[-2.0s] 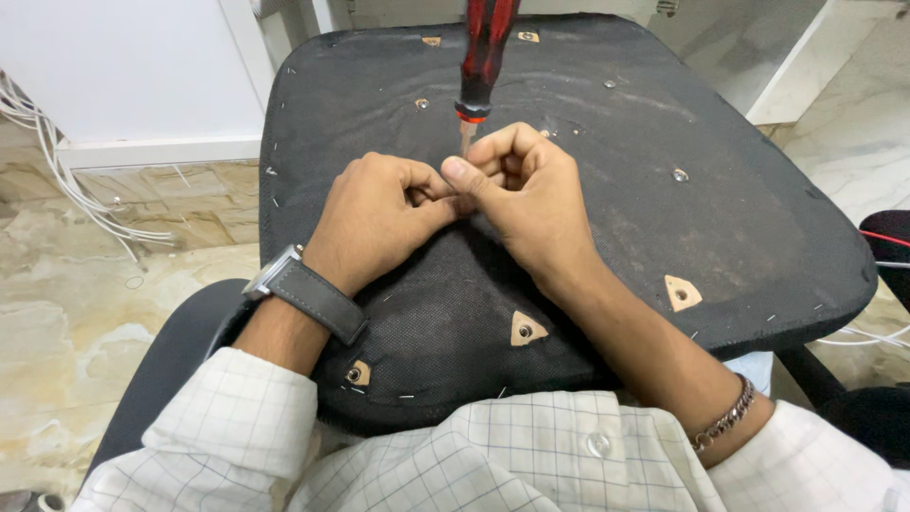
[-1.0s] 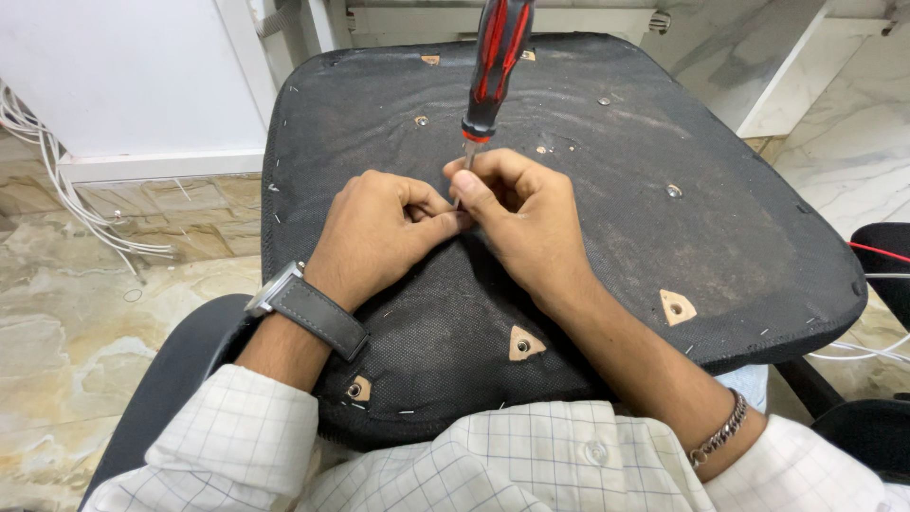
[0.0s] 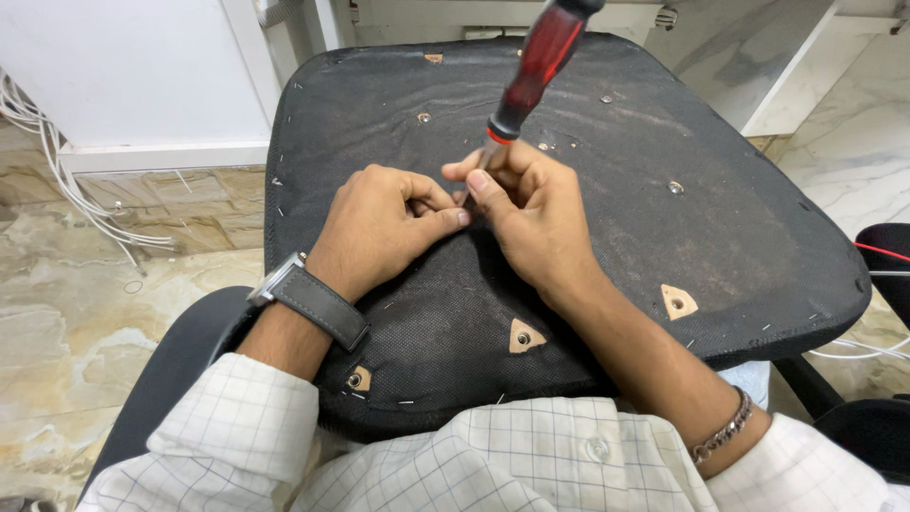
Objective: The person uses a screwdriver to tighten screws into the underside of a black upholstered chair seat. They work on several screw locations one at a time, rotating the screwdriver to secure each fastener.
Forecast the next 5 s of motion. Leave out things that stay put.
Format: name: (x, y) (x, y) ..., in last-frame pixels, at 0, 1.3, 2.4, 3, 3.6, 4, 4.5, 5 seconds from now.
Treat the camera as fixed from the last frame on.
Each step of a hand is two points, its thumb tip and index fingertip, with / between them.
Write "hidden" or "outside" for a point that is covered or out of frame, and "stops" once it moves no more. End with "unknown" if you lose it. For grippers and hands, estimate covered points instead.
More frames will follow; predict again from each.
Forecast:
red and black screwdriver: (522, 97) (511, 93) (514, 100) (481, 103) (502, 98) (485, 99) (489, 99) (498, 96)
left hand: (462, 219)/(452, 215) (465, 217)/(450, 220) (460, 218)/(443, 224) (463, 218)/(433, 220) (457, 219)/(437, 225) (466, 226)/(433, 220) stops
right hand: (471, 173)/(466, 172) (482, 173)/(456, 163) (470, 165)/(479, 171) (456, 175)/(468, 177) (461, 172)/(471, 182) (458, 179)/(465, 192) (456, 176)/(455, 181) (457, 171)/(457, 174)

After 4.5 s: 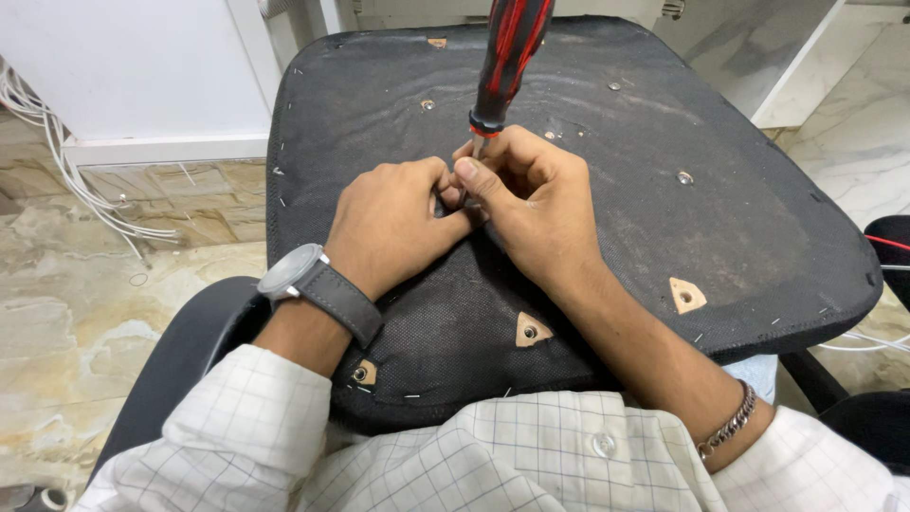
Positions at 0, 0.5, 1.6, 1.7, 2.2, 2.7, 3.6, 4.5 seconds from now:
red and black screwdriver: (498, 85) (507, 83) (518, 89) (522, 89) (480, 86) (497, 81) (513, 84) (502, 81)
right hand: (462, 165)/(462, 170) (464, 160)/(464, 163) (462, 171)/(478, 179) (465, 170)/(481, 179) (460, 171)/(467, 166) (472, 162)/(461, 166) (469, 166)/(476, 174) (464, 170)/(471, 175)

